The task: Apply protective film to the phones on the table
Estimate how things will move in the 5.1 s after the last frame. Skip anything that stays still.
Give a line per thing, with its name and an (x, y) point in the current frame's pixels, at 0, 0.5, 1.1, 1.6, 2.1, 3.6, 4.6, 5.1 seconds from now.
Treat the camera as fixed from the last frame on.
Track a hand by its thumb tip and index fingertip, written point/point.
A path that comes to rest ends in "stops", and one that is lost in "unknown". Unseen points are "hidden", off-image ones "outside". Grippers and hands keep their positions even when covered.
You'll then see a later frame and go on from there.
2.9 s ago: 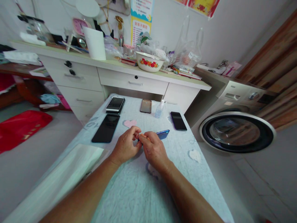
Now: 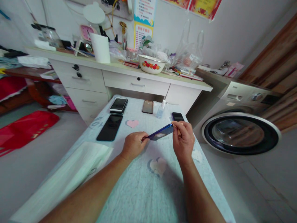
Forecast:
blue smartphone: (160, 133) (155, 134) (152, 134) (155, 132) (153, 134) (150, 137) (153, 135) (153, 136)
left hand: (147, 140)/(148, 140) (145, 140)/(148, 135) (152, 135)/(152, 133) (154, 134)/(154, 134) (153, 135)/(154, 135) stops
right hand: (176, 127)/(172, 123) (168, 131)/(163, 125) (159, 135)/(154, 128) (169, 130)/(164, 124) (161, 137)/(156, 128) (158, 138)/(153, 130) (163, 137)/(158, 129) (161, 139)/(156, 131)

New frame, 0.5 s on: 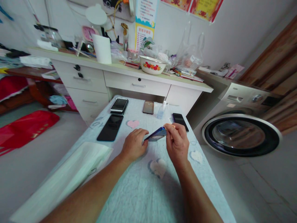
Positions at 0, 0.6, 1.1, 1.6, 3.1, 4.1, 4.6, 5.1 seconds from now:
left hand: (145, 140)/(149, 135) (152, 136)/(153, 134) (154, 134)/(155, 134) (154, 136)/(154, 136) stops
right hand: (169, 131)/(164, 126) (160, 136)/(155, 128) (170, 131)/(165, 125) (162, 138)/(157, 129) (159, 139)/(154, 131) (164, 138)/(159, 130) stops

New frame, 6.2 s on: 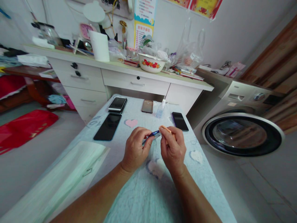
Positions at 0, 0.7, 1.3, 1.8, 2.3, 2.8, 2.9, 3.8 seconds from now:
left hand: (152, 137)/(152, 137) (152, 137)/(152, 137) (151, 137)/(150, 137) (147, 133)/(146, 134) (147, 133)/(146, 133) (146, 133)/(146, 133) (146, 133)/(145, 133) (146, 133)/(145, 130)
right hand: (165, 137)/(160, 128) (163, 137)/(158, 129) (169, 130)/(166, 125) (165, 130)/(163, 127) (163, 130)/(161, 128) (162, 131)/(160, 127) (161, 131)/(158, 129) (166, 130)/(164, 130)

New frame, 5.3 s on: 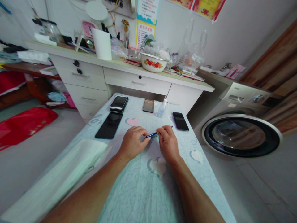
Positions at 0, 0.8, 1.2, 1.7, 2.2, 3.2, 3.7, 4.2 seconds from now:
left hand: (148, 138)/(148, 138) (145, 137)/(145, 138) (146, 137)/(145, 138) (143, 134)/(143, 135) stops
right hand: (161, 133)/(155, 132) (151, 137)/(145, 133) (163, 130)/(158, 128) (164, 130)/(159, 128) (150, 135)/(144, 131) (171, 128)/(168, 125) (168, 129)/(164, 126) (160, 131)/(154, 128)

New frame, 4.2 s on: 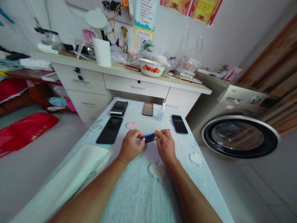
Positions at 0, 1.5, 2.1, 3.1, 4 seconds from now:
blue smartphone: (151, 138) (157, 134) (149, 137) (150, 137) (156, 135)
right hand: (158, 136)/(153, 132) (146, 140)/(140, 136) (152, 137)/(147, 134) (155, 137)/(150, 134) (148, 140)/(143, 137)

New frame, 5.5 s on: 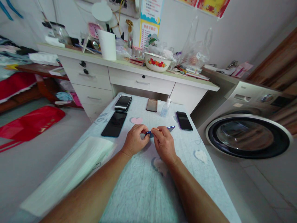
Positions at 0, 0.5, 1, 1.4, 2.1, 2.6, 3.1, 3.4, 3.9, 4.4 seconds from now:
blue smartphone: (161, 130) (165, 129) (155, 132) (155, 132) (165, 130) (156, 133) (157, 132) (156, 132) (160, 130) (164, 130)
right hand: (155, 134)/(150, 131) (151, 136)/(146, 133) (159, 132)/(154, 130) (159, 132)/(154, 130) (151, 136)/(146, 132) (160, 131)/(155, 129) (167, 130)/(162, 127) (166, 131)/(160, 128) (154, 134)/(148, 131) (151, 136)/(145, 132)

